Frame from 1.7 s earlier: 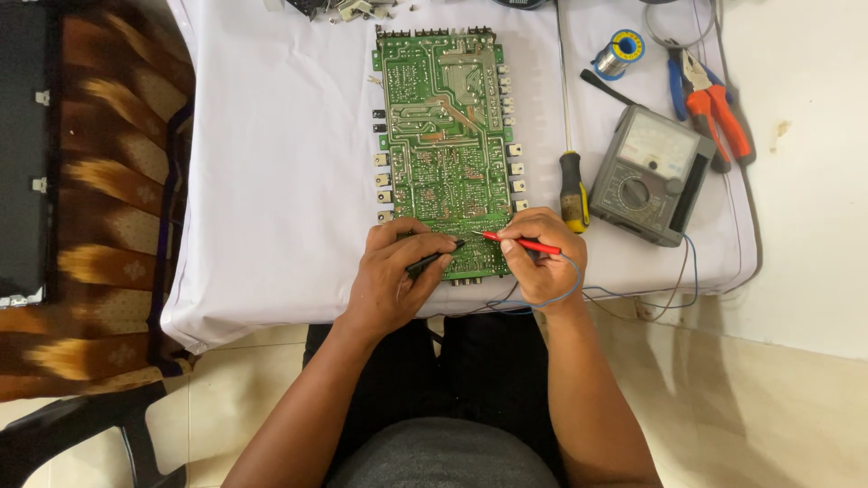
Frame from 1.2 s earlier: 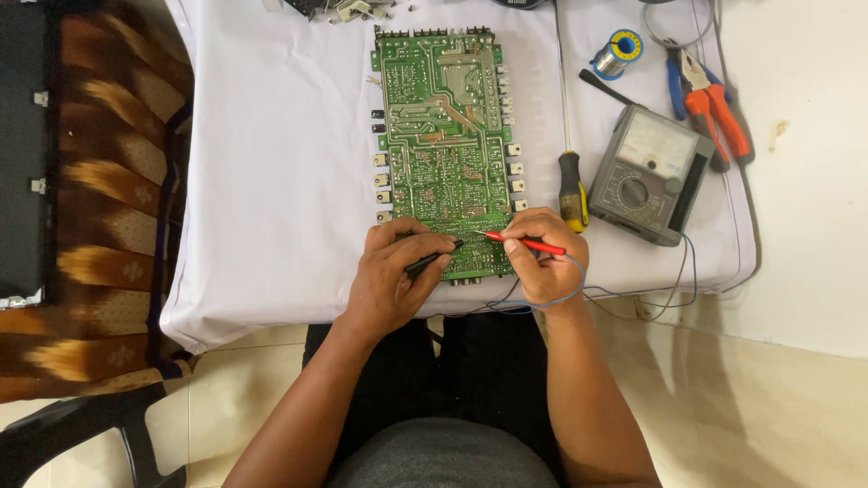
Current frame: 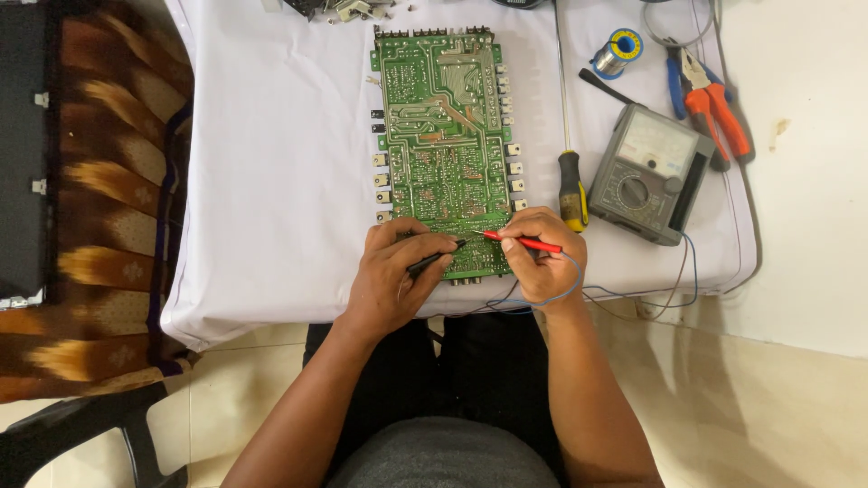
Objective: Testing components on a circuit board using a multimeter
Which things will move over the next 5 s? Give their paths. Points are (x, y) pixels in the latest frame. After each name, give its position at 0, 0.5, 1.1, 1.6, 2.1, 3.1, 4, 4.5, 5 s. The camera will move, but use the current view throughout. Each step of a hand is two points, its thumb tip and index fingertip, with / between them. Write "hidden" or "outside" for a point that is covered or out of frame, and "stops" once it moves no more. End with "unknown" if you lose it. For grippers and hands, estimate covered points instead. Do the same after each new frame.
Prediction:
black multimeter probe: (433, 256) (435, 256) (437, 256) (436, 256) (437, 257) (439, 257) (440, 258) (416, 250) (414, 248)
left hand: (447, 253)/(454, 247) (449, 256)/(456, 248) (450, 255)/(456, 247) (450, 256)/(458, 247) (451, 256)/(458, 246) (452, 256)/(459, 246) (451, 257)/(459, 248) (432, 247)/(435, 240) (427, 243)/(432, 238)
right hand: (504, 236)/(504, 237) (506, 236)/(507, 237) (507, 234)/(507, 237) (509, 235)/(510, 236) (508, 235)/(510, 236) (509, 234)/(510, 236) (510, 234)/(511, 236) (498, 246)/(501, 242) (490, 248)/(492, 246)

